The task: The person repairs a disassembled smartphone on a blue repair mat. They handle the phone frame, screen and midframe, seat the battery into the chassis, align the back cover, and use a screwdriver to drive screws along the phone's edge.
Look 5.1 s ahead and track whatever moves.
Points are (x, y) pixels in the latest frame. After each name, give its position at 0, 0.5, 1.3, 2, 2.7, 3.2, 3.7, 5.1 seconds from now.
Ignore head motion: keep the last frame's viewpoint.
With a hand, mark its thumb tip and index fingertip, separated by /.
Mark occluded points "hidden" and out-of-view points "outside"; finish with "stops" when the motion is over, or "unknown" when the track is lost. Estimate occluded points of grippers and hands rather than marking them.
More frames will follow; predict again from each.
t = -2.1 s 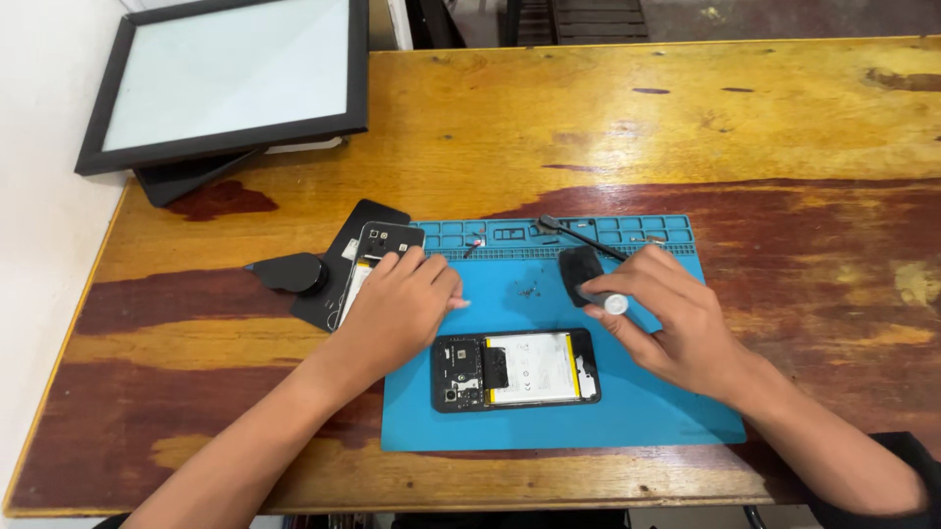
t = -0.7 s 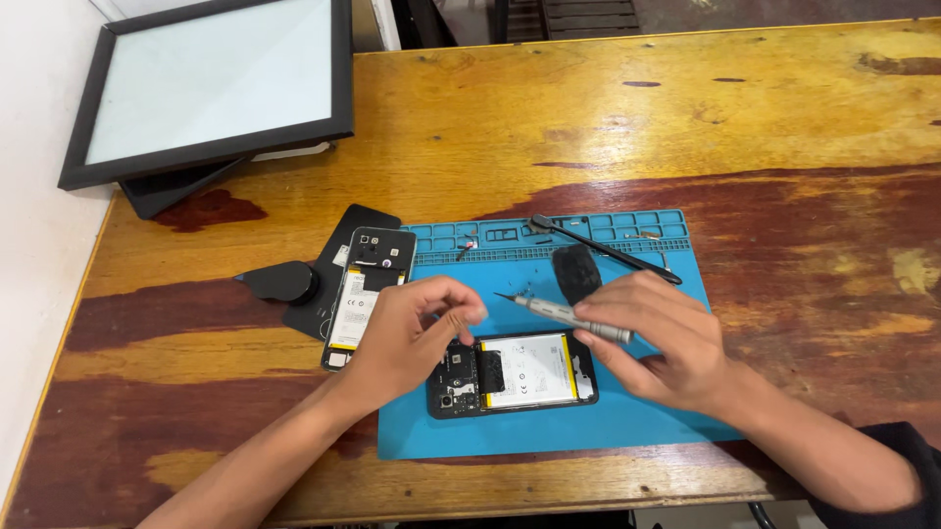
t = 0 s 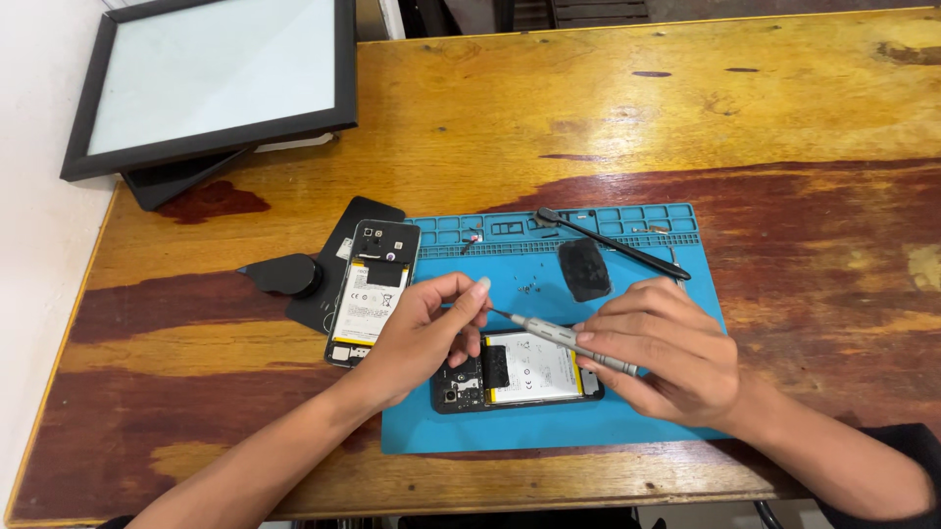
silver precision screwdriver: (570, 339) (569, 339) (567, 337) (570, 337) (595, 313) (609, 308) (590, 311) (592, 306)
left hand: (481, 287)/(484, 318) (481, 288)/(486, 318) (483, 289)/(485, 319) (488, 295)/(487, 322) (558, 395)/(565, 332) (591, 400)/(587, 329) (555, 359)/(551, 290) (506, 303)/(495, 299)
right hand: (577, 355)/(585, 335) (576, 355)/(583, 335) (574, 353)/(581, 333) (578, 353)/(585, 328) (596, 333)/(609, 293) (604, 332)/(603, 296) (601, 341)/(586, 303) (600, 326)/(593, 293)

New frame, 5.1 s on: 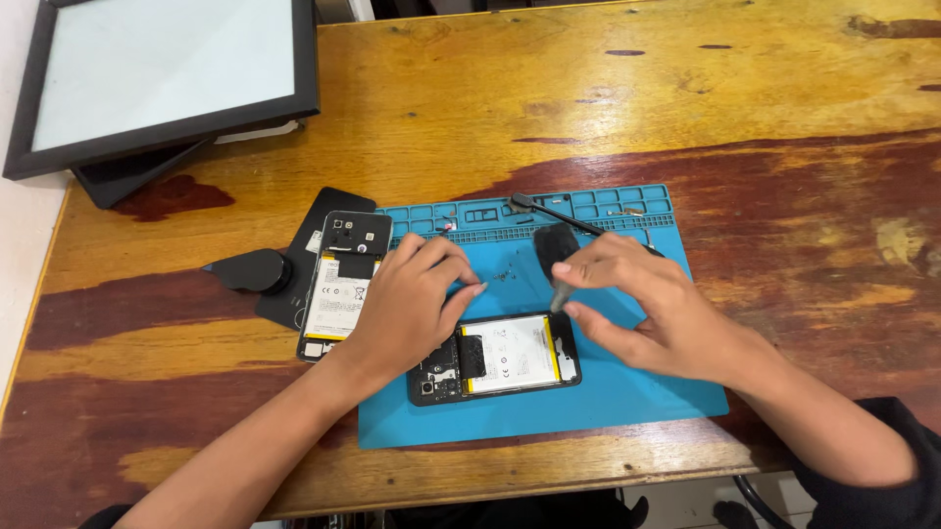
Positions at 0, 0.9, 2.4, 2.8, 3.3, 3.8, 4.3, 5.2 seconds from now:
silver precision screwdriver: (562, 292) (564, 299) (566, 339) (562, 338) (564, 338) (567, 330) (568, 328) (561, 293)
left hand: (478, 292)/(467, 288) (510, 325)/(508, 325) (486, 279)/(485, 311) (485, 279)/(486, 312) (488, 281)/(486, 313) (492, 289)/(490, 314) (497, 295)/(491, 313) (566, 397)/(558, 315)
right hand: (571, 312)/(561, 279) (575, 323)/(563, 293) (559, 349)/(583, 343) (563, 349)/(575, 340) (562, 348)/(582, 344) (560, 344)/(605, 327) (568, 342)/(568, 309) (562, 320)/(551, 287)

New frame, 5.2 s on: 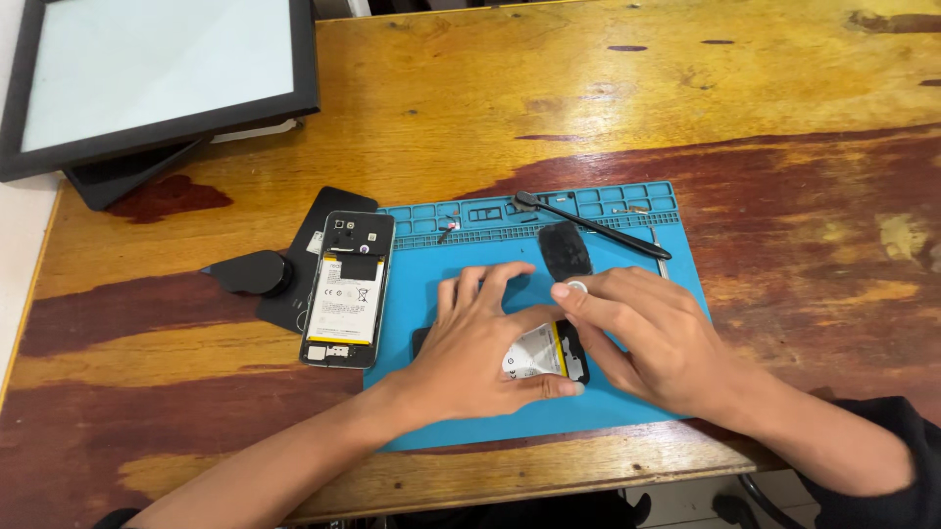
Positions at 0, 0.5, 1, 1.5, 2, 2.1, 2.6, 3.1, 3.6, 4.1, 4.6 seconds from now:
silver precision screwdriver: (573, 294) (578, 291) (594, 303) (597, 300) (594, 303) (593, 305) (594, 292) (591, 309) (583, 310) (604, 348) (617, 397)
left hand: (577, 399)/(567, 316) (572, 392)/(568, 314) (560, 352)/(539, 288) (487, 278)/(489, 258) (493, 284)/(498, 275) (492, 283)/(494, 279) (498, 287)/(487, 285) (504, 287)/(513, 298) (507, 293)/(515, 302) (521, 316)/(524, 323) (522, 329)/(520, 345)
right hand: (573, 321)/(565, 288) (579, 323)/(576, 292) (583, 333)/(588, 293) (598, 326)/(580, 276) (588, 326)/(571, 281) (582, 325)/(569, 284) (580, 305)/(594, 276) (587, 324)/(626, 322) (579, 326)/(621, 310) (573, 349)/(658, 338) (599, 389)/(672, 411)

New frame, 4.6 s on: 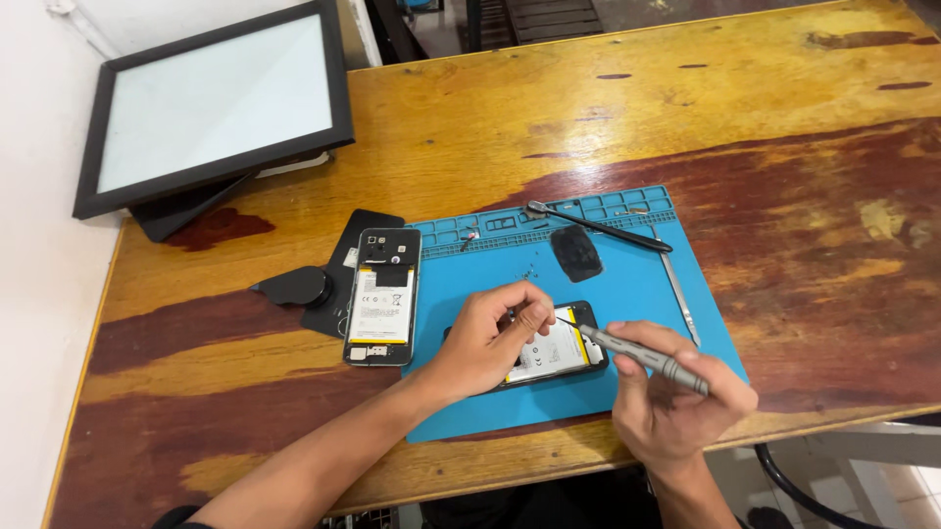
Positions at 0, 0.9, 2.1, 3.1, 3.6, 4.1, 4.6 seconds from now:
silver precision screwdriver: (637, 353) (651, 344) (653, 339) (638, 342) (645, 349) (650, 347) (653, 348)
left hand: (547, 306)/(546, 324) (567, 319)/(561, 325) (601, 411)/(600, 349) (537, 260)/(538, 256) (523, 273)/(523, 259) (524, 262)/(515, 259) (587, 332)/(586, 331)
right hand: (620, 350)/(685, 356) (625, 344)/(696, 323) (631, 345)/(678, 324) (638, 368)/(663, 333) (638, 369)/(674, 340) (637, 368)/(678, 331) (633, 361)/(682, 332)

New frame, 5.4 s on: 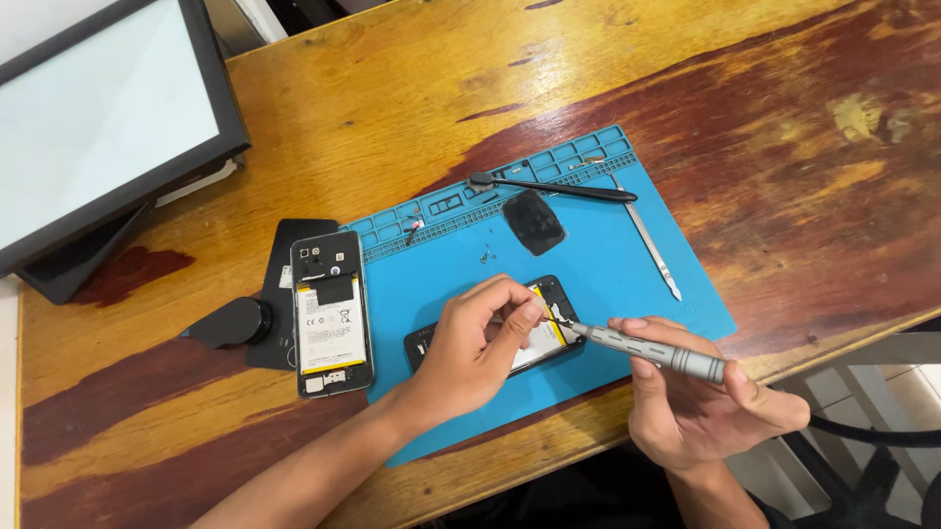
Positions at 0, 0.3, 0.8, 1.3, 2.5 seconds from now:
silver precision screwdriver: (647, 350) (645, 347) (657, 344) (620, 340) (606, 345)
left hand: (538, 308)/(540, 317) (539, 309)/(538, 321) (560, 366)/(573, 341) (555, 372)/(570, 343) (484, 281)/(497, 259)
right hand: (643, 350)/(718, 361) (637, 345)/(714, 357) (645, 346)/(724, 344) (607, 347)/(650, 327) (602, 356)/(629, 339)

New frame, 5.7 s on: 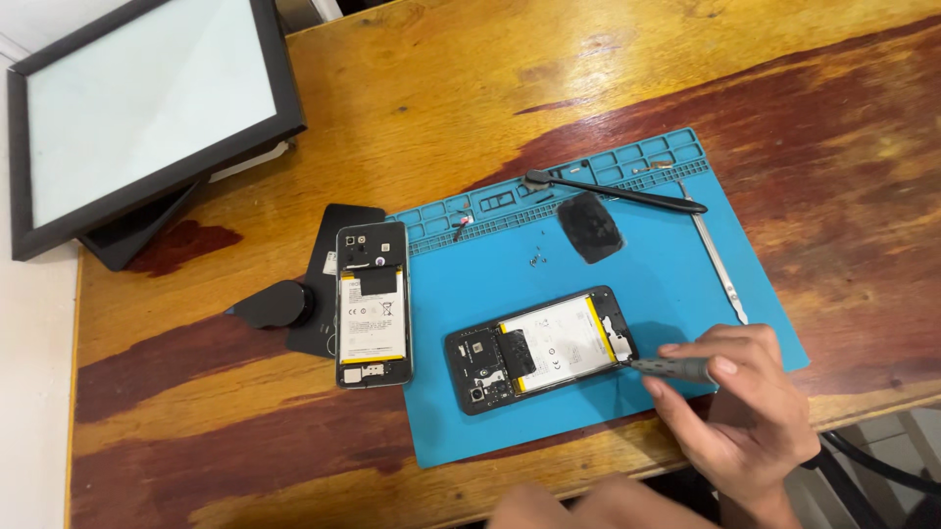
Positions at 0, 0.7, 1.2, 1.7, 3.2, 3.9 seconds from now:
silver precision screwdriver: (675, 367) (678, 365) (736, 357) (736, 357) (747, 362) (742, 362)
right hand: (646, 373)/(719, 349) (663, 369)/(724, 348) (708, 367)/(793, 339) (712, 369)/(791, 336) (739, 373)/(850, 384) (729, 371)/(843, 387)

